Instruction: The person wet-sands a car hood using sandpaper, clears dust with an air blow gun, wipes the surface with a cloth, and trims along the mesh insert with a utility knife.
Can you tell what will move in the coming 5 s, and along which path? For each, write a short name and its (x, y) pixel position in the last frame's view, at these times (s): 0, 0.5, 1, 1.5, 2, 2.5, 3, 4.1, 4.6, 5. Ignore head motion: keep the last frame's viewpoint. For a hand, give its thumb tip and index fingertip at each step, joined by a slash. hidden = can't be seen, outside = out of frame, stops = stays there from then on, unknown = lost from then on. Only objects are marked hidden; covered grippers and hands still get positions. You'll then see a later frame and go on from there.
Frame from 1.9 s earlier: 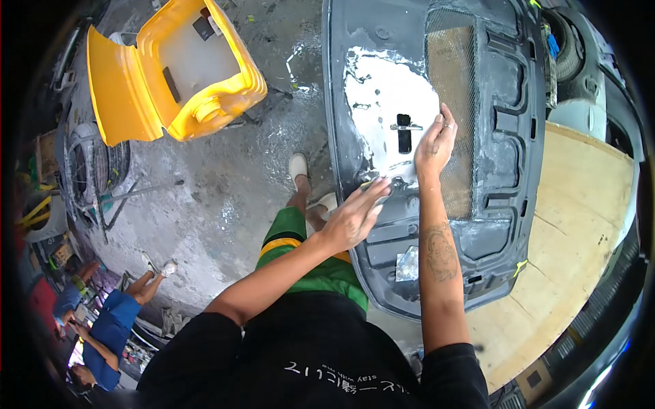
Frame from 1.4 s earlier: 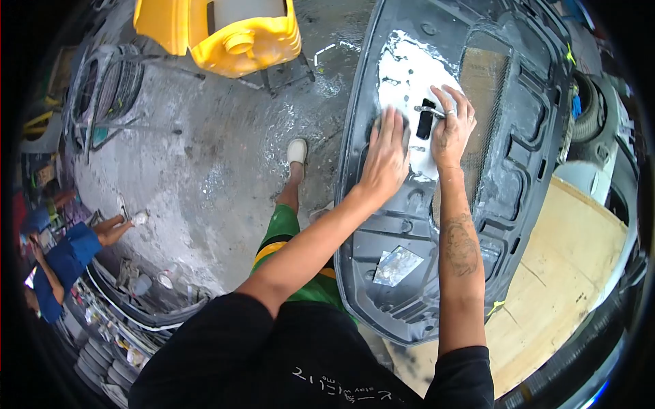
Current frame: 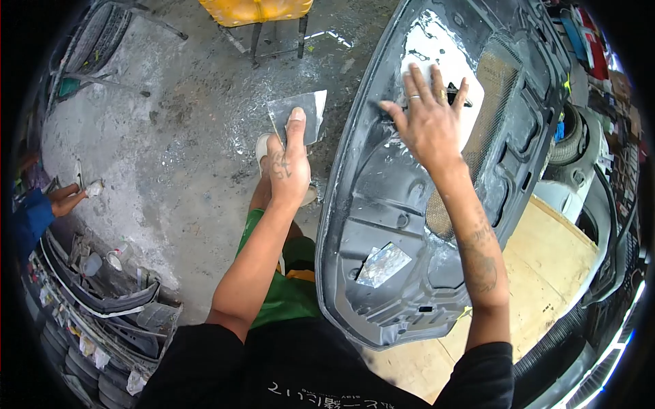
dark gray folded sandpaper: (297, 116) (307, 163) (334, 167) (331, 118) (295, 77) (389, 37) (408, 74) (408, 78) stops
left hand: (297, 115)/(289, 119) (297, 151)/(306, 147) (329, 173)/(319, 134) (341, 138)/(346, 113) (312, 89)/(305, 79) (401, 51)/(401, 41) (403, 66)/(416, 76) (403, 64)/(417, 81) (405, 68)/(417, 85) (408, 70)/(419, 87)
right hand: (388, 99)/(413, 70) (355, 183)/(371, 149) (343, 178)/(354, 153) (348, 126)/(359, 114) (318, 81)/(330, 71) (449, 112)/(489, 117) (451, 98)/(480, 103) (463, 103)/(474, 106) stops

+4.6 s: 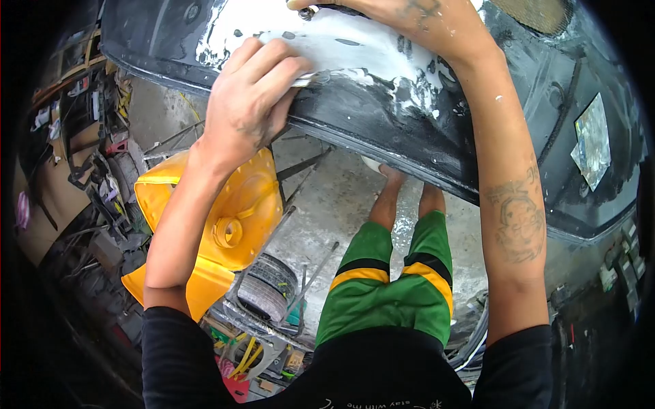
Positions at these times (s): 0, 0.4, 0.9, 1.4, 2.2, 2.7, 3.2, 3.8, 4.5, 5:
dark gray folded sandpaper: (300, 80) (306, 76) (287, 65) (295, 79) (297, 76) (310, 74) (311, 75) (292, 82) (297, 83) (263, 59)
left hand: (288, 84)/(308, 67) (289, 81)/(311, 64) (291, 73)/(304, 53) (296, 78)/(308, 64) (292, 77)/(307, 62) (299, 75)/(319, 60) (301, 78)/(320, 61) (291, 79)/(311, 62) (285, 83)/(305, 67) (274, 65)/(271, 50)

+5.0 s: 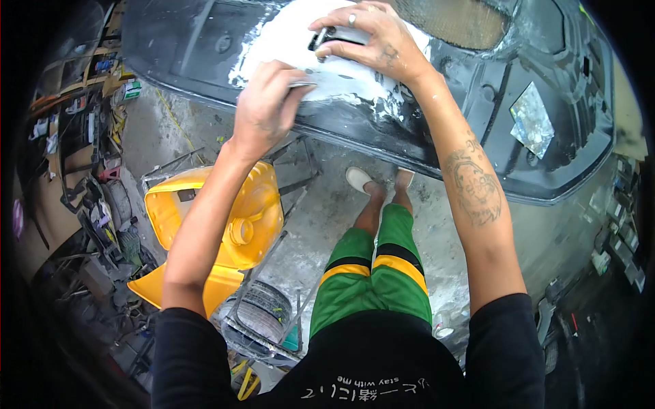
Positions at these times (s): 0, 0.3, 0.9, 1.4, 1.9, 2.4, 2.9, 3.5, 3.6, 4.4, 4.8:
dark gray folded sandpaper: (298, 85) (233, 165) (231, 309) (271, 337) (321, 362) (333, 362) (372, 271) (382, 88) (383, 72) (382, 55) (367, 54)
left hand: (303, 89)/(304, 80) (247, 148)/(239, 145) (235, 297)/(230, 295) (272, 324)/(265, 325) (318, 350)/(314, 350) (336, 350)/(327, 352) (389, 251)/(373, 254) (390, 76)/(384, 68) (392, 64)/(383, 55) (392, 47)/(384, 37) (384, 41)/(367, 34)
right hand: (329, 45)/(324, 16) (337, 141)/(330, 104) (332, 163)/(349, 120) (389, 185)/(390, 142) (459, 190)/(456, 155) (536, 116)/(544, 73) (495, 101)/(503, 43) (434, 47)/(431, 26) (435, 51)/(432, 31) (435, 52)/(431, 30) (427, 53)/(434, 29)

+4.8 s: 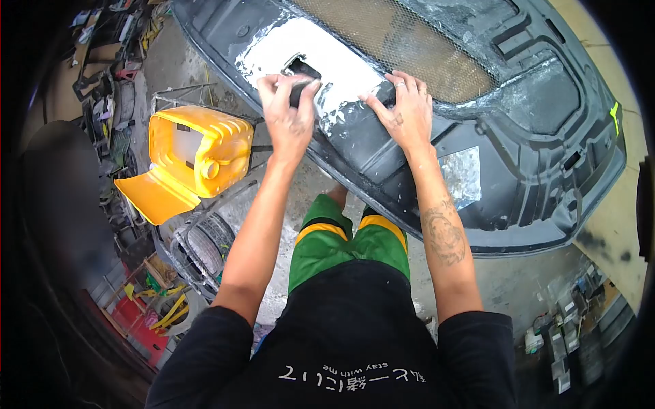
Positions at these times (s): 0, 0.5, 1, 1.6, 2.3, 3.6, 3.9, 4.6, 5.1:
dark gray folded sandpaper: (300, 92) (330, 91) (372, 43) (231, 207) (219, 195) (266, 81) (258, 38) (311, 39) (312, 52)
left hand: (317, 84)/(307, 77) (339, 94)/(337, 87) (383, 47)/(376, 41) (243, 203)/(237, 200) (230, 187)/(225, 185) (280, 69)/(272, 66) (272, 35)/(269, 35) (306, 43)/(313, 35) (303, 49)/(315, 45)
right hand: (368, 94)/(392, 74) (381, 68)/(389, 71) (386, 69)/(391, 75) (355, 36)/(375, 14) (313, 55)/(335, 33) (336, 43)/(334, 32) (339, 41)/(338, 31) (354, 37)/(358, 38) (351, 39)/(357, 44)

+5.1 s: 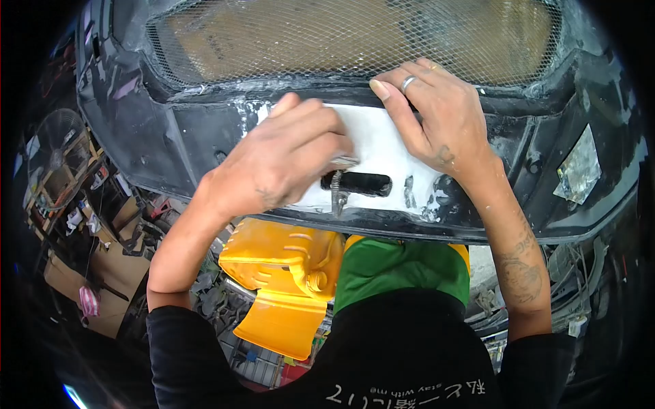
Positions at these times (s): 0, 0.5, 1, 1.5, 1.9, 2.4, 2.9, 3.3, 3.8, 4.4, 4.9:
dark gray folded sandpaper: (343, 161) (328, 164) (324, 160) (341, 169) (329, 161) (299, 159) (262, 313) (509, 233) (559, 182) (534, 155) (455, 220)
left hand: (325, 161)/(338, 148) (316, 167)/(331, 148) (312, 171)/(337, 153) (312, 171)/(354, 152) (310, 165)/(342, 147) (289, 163)/(310, 151) (311, 407)/(226, 403) (532, 258)/(526, 230) (445, 302)/(436, 285) (405, 296)/(409, 290) (370, 299)/(371, 294)
right hand: (377, 89)/(389, 87) (376, 92)/(390, 88) (377, 93)/(395, 93) (376, 98)/(397, 100) (376, 98)/(397, 98) (376, 97)/(392, 92) (463, 147)/(484, 93) (582, 207)/(617, 170) (580, 209)/(595, 179) (538, 197)/(544, 167) (433, 286)/(441, 263)

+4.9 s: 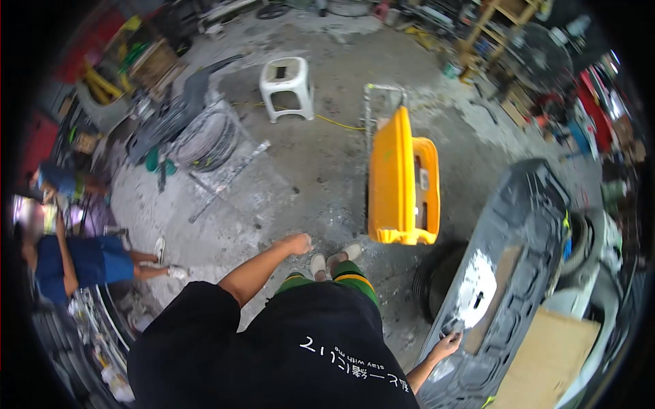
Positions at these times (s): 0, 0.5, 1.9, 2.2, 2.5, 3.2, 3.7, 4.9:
dark gray folded sandpaper: (453, 328) (430, 160) (408, 124) (398, 125) (397, 138) stops
pale mottled sandpaper sheet: (443, 370) (443, 370) (443, 370) (443, 370) (443, 370) (444, 370) (454, 366) (371, 80)
left hand: (313, 247)/(307, 244) (381, 148)/(384, 137) (409, 113)/(412, 117) (395, 114)/(394, 117) (363, 133)/(357, 137) (347, 200)/(336, 205) (342, 191)/(333, 194) (368, 75)/(369, 76)
right hand: (456, 329)/(460, 328) (446, 164)/(444, 144) (365, 282)/(361, 284) (331, 274)/(326, 275) (362, 296)/(359, 302) (441, 366)/(433, 387) (455, 368)/(445, 377) (379, 68)/(385, 70)

